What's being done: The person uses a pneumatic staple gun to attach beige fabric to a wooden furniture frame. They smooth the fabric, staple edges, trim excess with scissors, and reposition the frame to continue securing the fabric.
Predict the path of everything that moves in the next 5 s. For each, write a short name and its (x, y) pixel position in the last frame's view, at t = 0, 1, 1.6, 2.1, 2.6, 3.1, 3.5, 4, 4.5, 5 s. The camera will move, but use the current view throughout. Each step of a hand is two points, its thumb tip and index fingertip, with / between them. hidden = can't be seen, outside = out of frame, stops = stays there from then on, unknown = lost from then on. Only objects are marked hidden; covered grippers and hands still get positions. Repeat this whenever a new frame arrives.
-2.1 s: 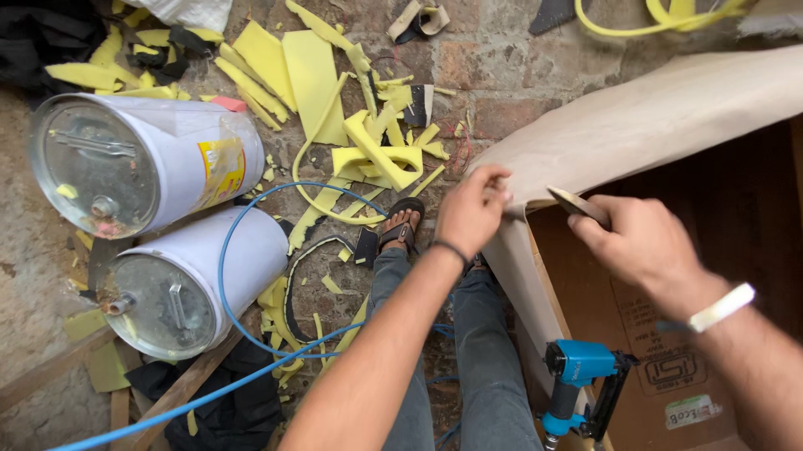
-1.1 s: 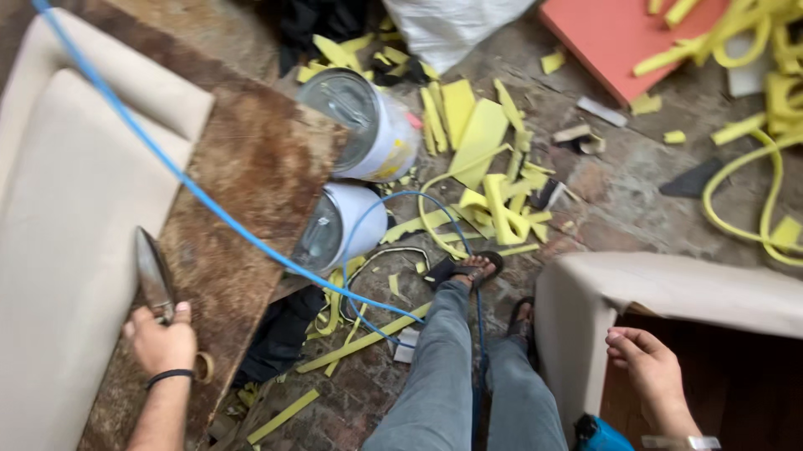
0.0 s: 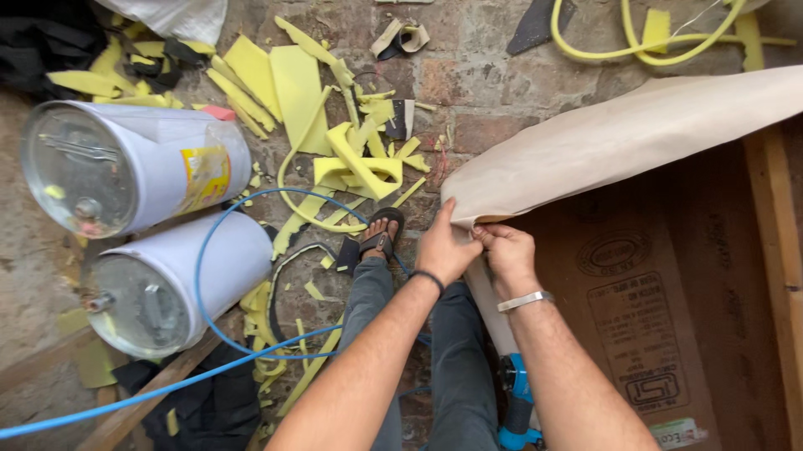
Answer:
blue pneumatic staple gun: (516, 398) (619, 346) (568, 301) (560, 278) (555, 268) (558, 279) (529, 353) (523, 350) (512, 348) (512, 348)
beige upholstery fabric: (565, 153) (627, 162) (628, 166) (620, 169) (611, 167) (614, 170) (624, 169) (616, 171) (608, 164) (598, 153)
left hand: (478, 241)/(449, 197) (481, 227)/(471, 189) (483, 230)/(472, 190) (476, 233)/(465, 189) (466, 214)/(462, 191) (470, 221)/(464, 189) (467, 229)/(469, 201) (469, 231)/(473, 200) (472, 233)/(475, 203) (465, 224)/(472, 204)
right hand: (476, 226)/(474, 223) (582, 347)/(590, 351) (547, 300)/(532, 300) (538, 275)/(523, 275) (534, 268)/(519, 268) (540, 278)/(529, 284) (506, 388)/(531, 349) (509, 380)/(525, 351) (536, 265)/(543, 233) (510, 211)/(506, 199)

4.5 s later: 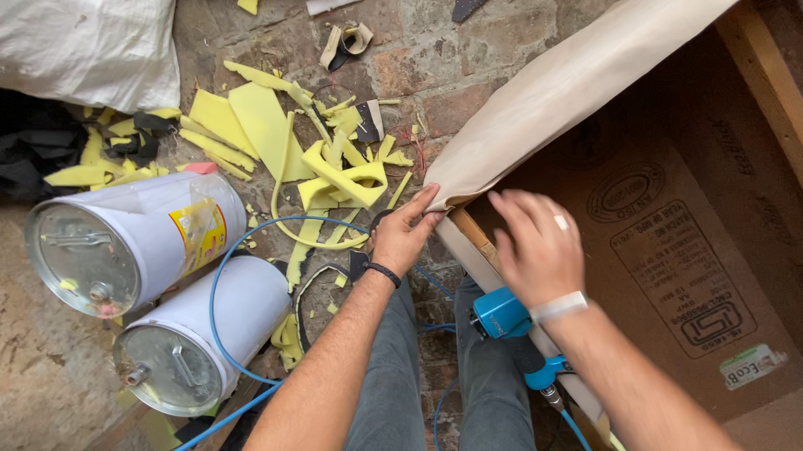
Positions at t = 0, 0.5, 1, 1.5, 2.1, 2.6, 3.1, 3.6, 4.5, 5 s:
blue pneumatic staple gun: (517, 328) (517, 328) (517, 328) (517, 328) (517, 328) (523, 317) (536, 282) (497, 270) (501, 269) (610, 259)
beige upholstery fabric: (533, 110) (520, 101) (511, 118) (511, 119) (515, 118) (543, 100) (532, 117) (521, 131) (523, 131) (540, 117)
left hand: (443, 220)/(438, 188) (436, 211)/(437, 190) (440, 213)/(440, 202) (431, 226)/(439, 211) (443, 208)/(431, 174) (449, 210)/(437, 164) (442, 210)/(439, 166) (441, 211)/(441, 166) (439, 219)/(446, 171) (459, 165)/(466, 155)
right hand: (506, 235)/(501, 201) (461, 187)/(452, 177) (467, 209)/(470, 207) (452, 214)/(452, 224) (457, 215)/(456, 214) (522, 326)/(547, 318) (511, 302)/(527, 290) (492, 265)/(467, 254) (489, 264)/(468, 257) (583, 251)/(570, 252)

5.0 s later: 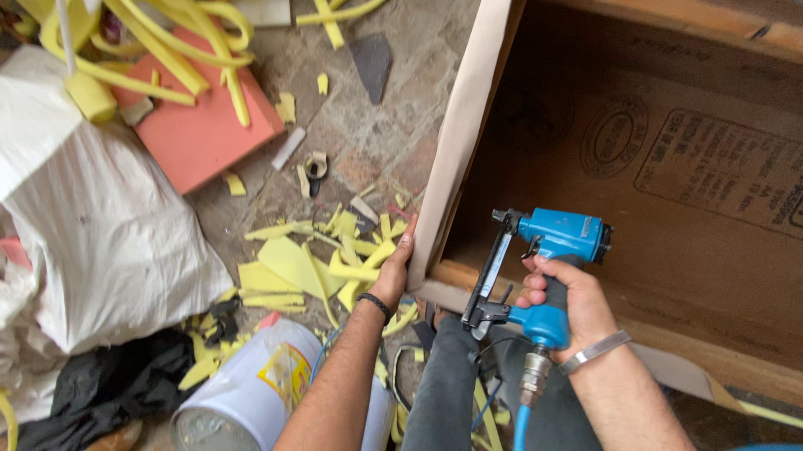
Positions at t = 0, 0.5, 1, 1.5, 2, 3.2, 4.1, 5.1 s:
blue pneumatic staple gun: (546, 263) (557, 108) (586, 82) (561, 14) (609, 59) (557, 138) (519, 234) (494, 286)
beige upholstery fabric: (452, 157) (450, 123) (470, 103) (481, 67) (478, 60) (466, 93) (460, 131) (447, 150)
left hand: (408, 236)/(418, 218) (422, 164)/(435, 162) (473, 38)/(469, 10) (478, 27)/outside (483, 91)/(455, 33) (473, 148)/(446, 82) (456, 216)/(428, 157) (438, 262)/(414, 206)
right hand: (535, 258)/(531, 261) (514, 139)/(519, 147) (555, 122)/(550, 135) (491, 73)/(521, 66) (564, 94)/(559, 112) (537, 156)/(507, 158) (503, 237)/(476, 235) (481, 286)/(458, 279)

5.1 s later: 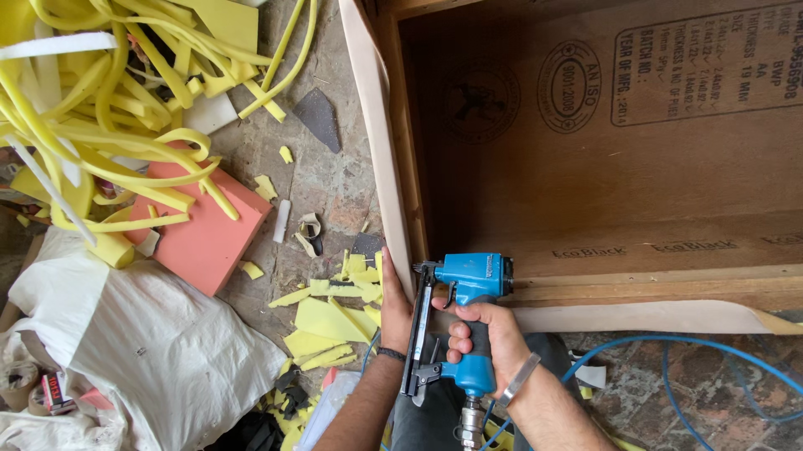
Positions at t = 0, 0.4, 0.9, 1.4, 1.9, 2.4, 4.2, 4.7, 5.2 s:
blue pneumatic staple gun: (464, 311) (488, 310) outside hidden hidden hidden outside outside outside
left hand: (424, 292)/(379, 250) (420, 292)/(378, 250) (415, 314)/(379, 263) unknown
right hand: (461, 309)/(441, 307) (485, 306)/(462, 302) outside/(757, 303) unknown

